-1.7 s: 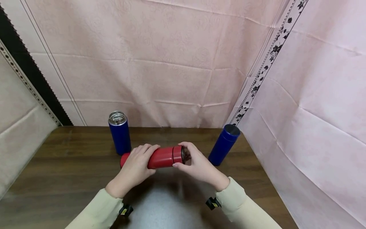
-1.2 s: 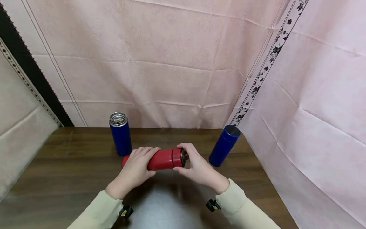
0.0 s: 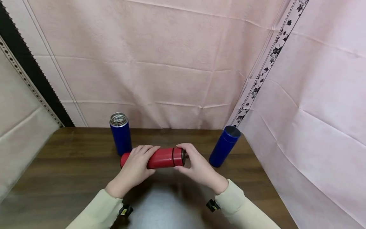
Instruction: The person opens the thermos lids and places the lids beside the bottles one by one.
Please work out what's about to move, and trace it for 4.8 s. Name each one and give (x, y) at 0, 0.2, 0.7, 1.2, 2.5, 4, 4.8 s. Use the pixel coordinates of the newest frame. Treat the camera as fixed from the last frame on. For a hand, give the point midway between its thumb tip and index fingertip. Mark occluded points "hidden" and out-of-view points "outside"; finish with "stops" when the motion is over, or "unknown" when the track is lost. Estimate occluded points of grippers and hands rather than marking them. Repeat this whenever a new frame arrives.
right hand: (175, 157) (175, 155) (175, 153) (175, 158) (172, 159) (174, 162) (174, 164)

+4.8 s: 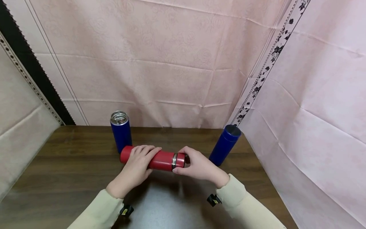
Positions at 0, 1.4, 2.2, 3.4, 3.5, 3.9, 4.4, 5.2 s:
red thermos bottle: (149, 158) (143, 155) (149, 147) (156, 132) stops
red thermos lid: (181, 161) (185, 156) (182, 158) (178, 159) (178, 159) (173, 158) (172, 160) (171, 161)
left hand: (156, 160) (149, 155) (153, 145) (156, 127) stops
right hand: (175, 163) (180, 157) (177, 159) (174, 158) (174, 158) (169, 157) (169, 160) (169, 161)

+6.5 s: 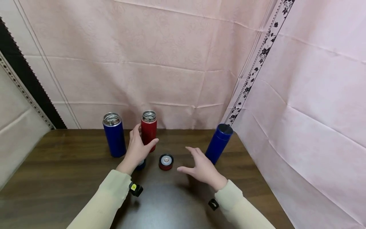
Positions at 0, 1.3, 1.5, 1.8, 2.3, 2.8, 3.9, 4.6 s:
slim blue thermos bottle: (216, 148) (216, 148) (216, 148) (216, 148) (216, 148) (214, 151) (189, 159) (164, 160)
blue thermos lid: (224, 132) (224, 132) (224, 132) (224, 132) (224, 131) (222, 135) (205, 139) (193, 153)
left hand: (148, 131) (178, 142) (185, 144) (192, 146) (207, 145) (213, 148) (195, 154) (175, 159)
right hand: (181, 158) (223, 149) (226, 142) (226, 134) (222, 132) (219, 136) (201, 141) (189, 150)

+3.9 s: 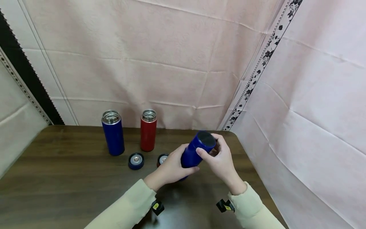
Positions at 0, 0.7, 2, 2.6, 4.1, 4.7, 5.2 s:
slim blue thermos bottle: (189, 160) (163, 160) (160, 163) (159, 164) (170, 167) (156, 164) (156, 162)
blue thermos lid: (205, 141) (193, 154) (191, 161) (191, 163) (189, 157) stops
left hand: (195, 155) (174, 160) (172, 165) (171, 167) (173, 166) (168, 164) (167, 162)
right hand: (201, 144) (189, 151) (184, 160) (184, 163) (181, 155) stops

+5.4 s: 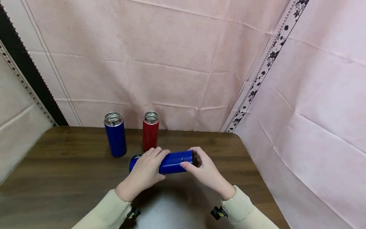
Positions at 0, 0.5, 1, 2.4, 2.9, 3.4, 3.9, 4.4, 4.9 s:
slim blue thermos bottle: (157, 164) (155, 166) (155, 162) (153, 160) (152, 158) (152, 159) stops
left hand: (168, 165) (165, 166) (166, 162) (163, 160) (163, 159) (163, 160) stops
right hand: (184, 158) (179, 163) (182, 159) (183, 162) (181, 157) (180, 160) (180, 165) (178, 164) (182, 157)

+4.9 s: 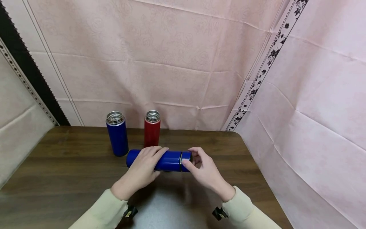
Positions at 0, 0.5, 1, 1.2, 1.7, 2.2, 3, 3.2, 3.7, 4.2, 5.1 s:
slim blue thermos bottle: (154, 160) (153, 160) (153, 161) (154, 161) (154, 159) (153, 157) (164, 143) (172, 137) (179, 129) stops
blue thermos lid: (186, 162) (185, 161) (186, 162) (186, 162) (187, 165) (193, 164) (197, 162) (197, 161) (196, 160) (192, 160) (191, 161)
right hand: (184, 156) (182, 161) (181, 160) (182, 160) (180, 165) (185, 163) (192, 160) (192, 160) (193, 157) (189, 157) (188, 160)

